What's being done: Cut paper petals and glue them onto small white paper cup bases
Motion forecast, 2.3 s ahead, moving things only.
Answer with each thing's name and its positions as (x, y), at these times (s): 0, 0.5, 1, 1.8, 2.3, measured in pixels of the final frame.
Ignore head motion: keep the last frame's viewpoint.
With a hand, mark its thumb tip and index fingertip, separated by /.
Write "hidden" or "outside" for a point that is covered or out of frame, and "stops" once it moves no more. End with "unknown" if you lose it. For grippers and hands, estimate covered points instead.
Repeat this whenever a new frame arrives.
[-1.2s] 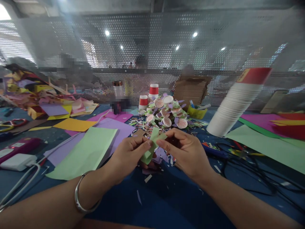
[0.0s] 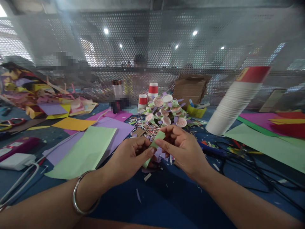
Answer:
light green paper strip: (154, 148) (154, 147) (153, 147) (151, 153) (151, 150)
right hand: (155, 142)/(159, 134) (156, 137)/(159, 140) (158, 134)/(160, 139) stops

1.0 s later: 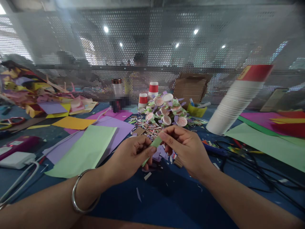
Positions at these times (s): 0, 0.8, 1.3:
light green paper strip: (153, 146) (151, 152) (152, 149)

